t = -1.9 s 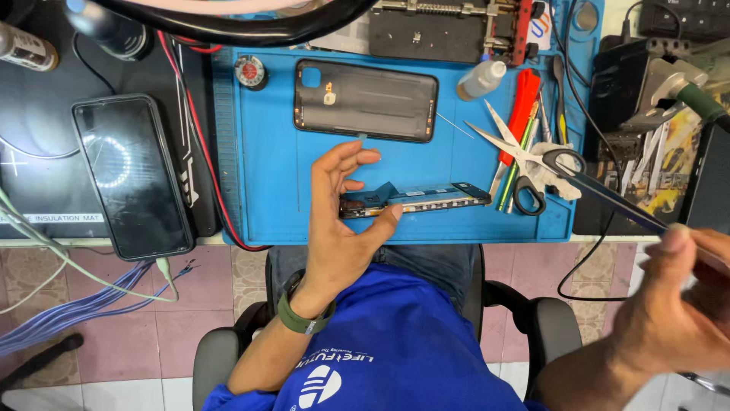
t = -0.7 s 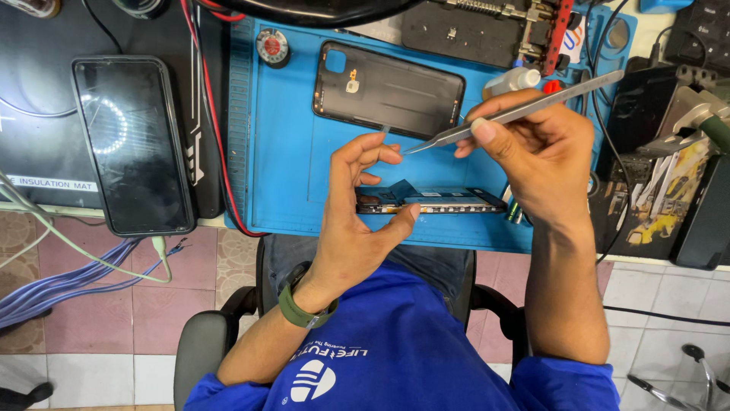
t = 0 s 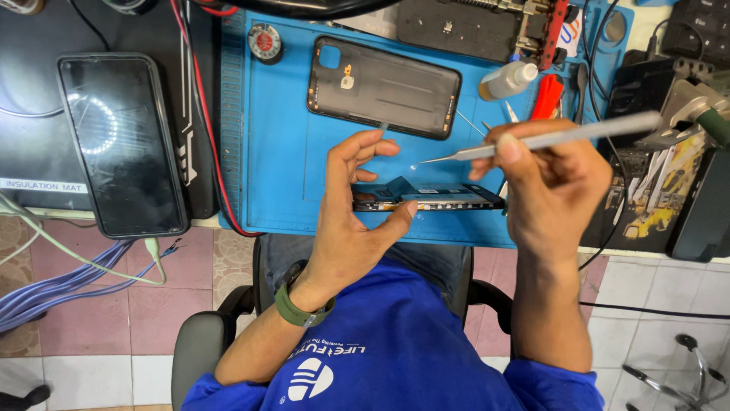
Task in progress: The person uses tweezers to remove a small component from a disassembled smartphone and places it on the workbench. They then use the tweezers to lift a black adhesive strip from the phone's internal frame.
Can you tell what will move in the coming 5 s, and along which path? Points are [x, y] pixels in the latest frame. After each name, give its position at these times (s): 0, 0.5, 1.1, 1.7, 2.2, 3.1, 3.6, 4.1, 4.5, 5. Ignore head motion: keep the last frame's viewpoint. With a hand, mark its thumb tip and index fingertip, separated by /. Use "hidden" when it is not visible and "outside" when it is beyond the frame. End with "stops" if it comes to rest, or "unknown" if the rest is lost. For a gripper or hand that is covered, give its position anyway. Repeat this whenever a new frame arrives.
metal tweezers: [541, 140] [509, 242] [511, 246] [513, 245] [511, 244] [512, 255] [503, 265] [486, 270] [479, 270] [480, 270]
left hand: [414, 210]/[375, 134] [417, 205]/[403, 148] [417, 205]/[407, 153] [418, 203]/[399, 152] [412, 200]/[390, 142] stops
right hand: [510, 144]/[506, 143] [499, 223]/[507, 229] [499, 228]/[505, 234] [502, 228]/[507, 233] [500, 228]/[505, 233] [498, 232]/[503, 240] [485, 243]/[490, 249] [467, 248]/[475, 254] [461, 244]/[460, 265] [462, 245]/[462, 264]

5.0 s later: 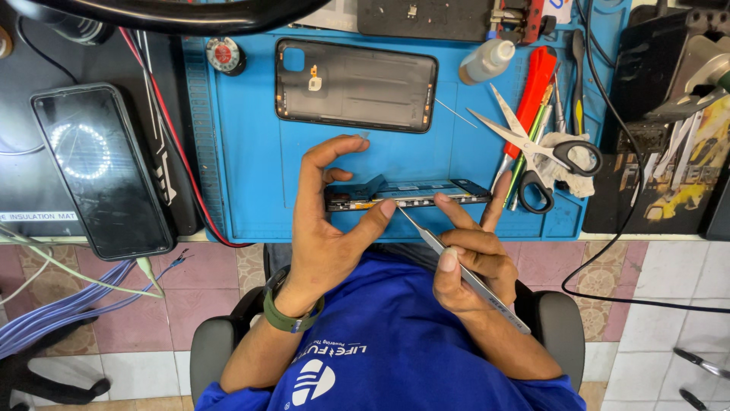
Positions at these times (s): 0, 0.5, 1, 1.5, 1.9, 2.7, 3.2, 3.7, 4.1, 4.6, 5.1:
metal tweezers: [463, 269] [465, 270] [513, 252] [510, 192] [512, 190] [450, 204] [449, 189] [449, 190] [467, 204] [447, 220] [441, 226]
left hand: [391, 205]/[354, 144] [389, 204]/[356, 145] [386, 202]/[359, 155] [386, 200]/[359, 153] [386, 199]/[364, 162] [387, 202]/[354, 150] stops
right hand: [441, 246]/[447, 263] [445, 249]/[458, 258] [492, 241]/[497, 222] [470, 190]/[469, 188] [478, 189]/[474, 174] [409, 210]/[402, 193] [405, 206]/[400, 192] [406, 205]/[398, 190] [431, 207]/[415, 181] [427, 217]/[398, 201] [418, 225]/[397, 212]

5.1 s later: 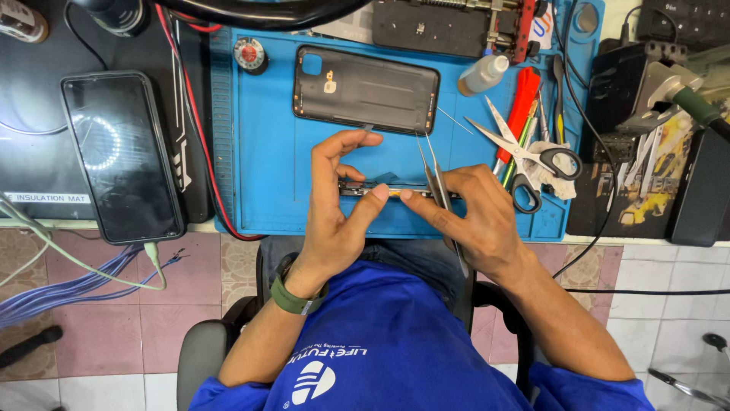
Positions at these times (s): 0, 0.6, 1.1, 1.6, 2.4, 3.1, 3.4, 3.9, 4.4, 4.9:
disassembled smartphone: [411, 190] [415, 190] [415, 192] [414, 205] [435, 173] [463, 172] [486, 168] [461, 163] [414, 203] [424, 208]
metal tweezers: [444, 205] [438, 211] [523, 216] [532, 115] stops
left hand: [384, 190]/[362, 136] [389, 193]/[355, 135] [386, 201]/[354, 147] [372, 226]/[369, 211] [391, 181]/[365, 119] [395, 177]/[296, 58] [415, 181]/[305, 47] [433, 213]/[296, 88] [428, 259]/[287, 109] [435, 237]/[312, 130]
right hand: [421, 211]/[404, 195] [422, 211]/[407, 199] [497, 174]/[508, 150] [435, 244]/[436, 191] [441, 196]/[427, 174] [482, 194]/[469, 186] [506, 183]/[493, 187] [501, 192]/[492, 171] [460, 223]/[458, 189] [443, 211]/[439, 196]

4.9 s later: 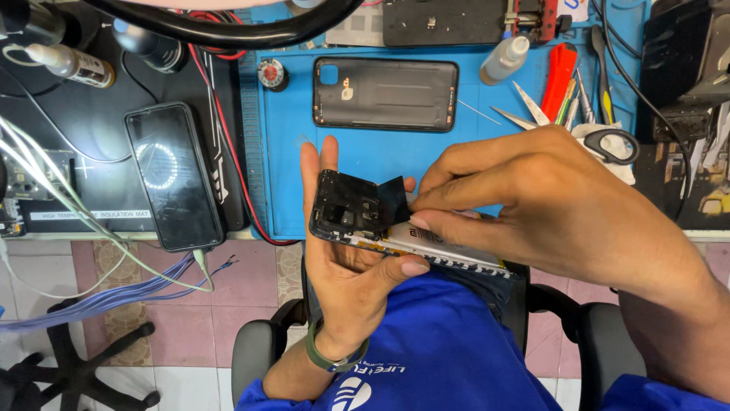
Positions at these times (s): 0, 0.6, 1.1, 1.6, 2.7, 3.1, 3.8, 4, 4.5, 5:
disassembled smartphone: [411, 226] [407, 180] [406, 165] [410, 167] [405, 184] [284, 204] [276, 236] [292, 242] [323, 242] [329, 205]
black phone back cover: [386, 94] [386, 94] [386, 94] [386, 94] [386, 94] [386, 94] [444, 103] [392, 167] [372, 172] [366, 115]
left hand: [419, 257]/[308, 153] [411, 205]/[318, 131] [412, 189]/[324, 133] [417, 192]/[332, 134] [415, 207]/[323, 154] [262, 214]/[210, 162] [252, 260]/[198, 193] [269, 262]/[211, 194] [315, 263]/[250, 190] [338, 245]/[217, 177]
right hand: [427, 231]/[425, 214] [427, 183]/[424, 173] [419, 169]/[424, 163] [417, 174]/[421, 162] [416, 189]/[418, 175] [439, 144]/[424, 115] [537, 129]/[546, 114] [466, 178]/[463, 167] [445, 189]/[439, 177] [412, 152]/[412, 139]

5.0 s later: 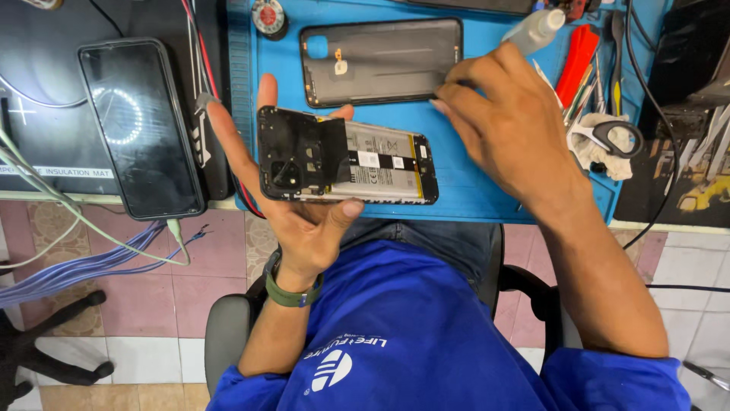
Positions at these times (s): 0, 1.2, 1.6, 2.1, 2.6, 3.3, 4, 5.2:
disassembled smartphone: [348, 158] [424, 92] [430, 90] [433, 87] [422, 123] [412, 132] [421, 125] [413, 126]
black phone back cover: [381, 63] [376, 39] stops
left hand: [360, 203]/[212, 116] [331, 148]/[224, 105] [334, 137]/[259, 98] [347, 132]/[288, 88] [365, 156]/[324, 102] [209, 118]/[307, 76] [201, 85]/[284, 56] [397, 142]/[306, 61]
right hand: [437, 106]/[442, 89] [464, 110]/[454, 90] [467, 118]/[453, 87] [467, 122]/[455, 92] [456, 150]/[433, 123] [438, 176]/[426, 134] [506, 145]/[431, 126] [452, 165]/[486, 89]

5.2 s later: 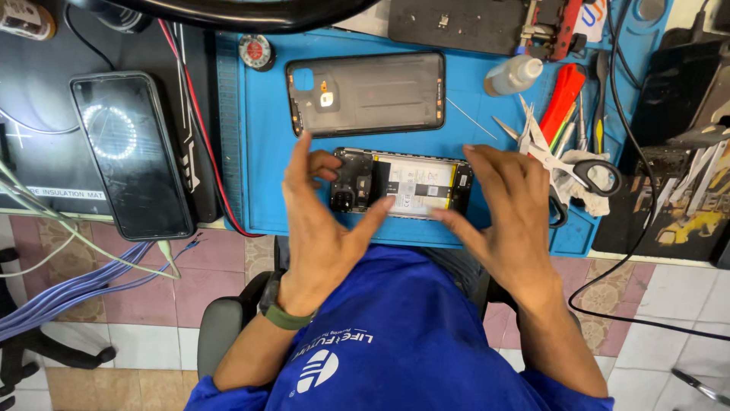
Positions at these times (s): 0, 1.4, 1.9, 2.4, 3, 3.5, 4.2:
disassembled smartphone: [401, 185] [406, 179] [401, 163] [399, 167] stops
metal tweezers: [525, 139] [525, 139] [535, 152] [503, 183] [452, 231] [440, 218] [433, 211]
left hand: [386, 197]/[305, 129] [368, 188]/[305, 133] [365, 185]/[311, 133] [364, 186]/[320, 133] [363, 180]/[338, 137] [364, 176]/[338, 135] [362, 176]/[343, 147]
right hand: [437, 216]/[470, 153] [430, 230]/[456, 155] [527, 196]/[534, 172] [581, 209]/[576, 192] [460, 247]/[473, 209] [419, 207]/[425, 192] [414, 204]/[418, 191]

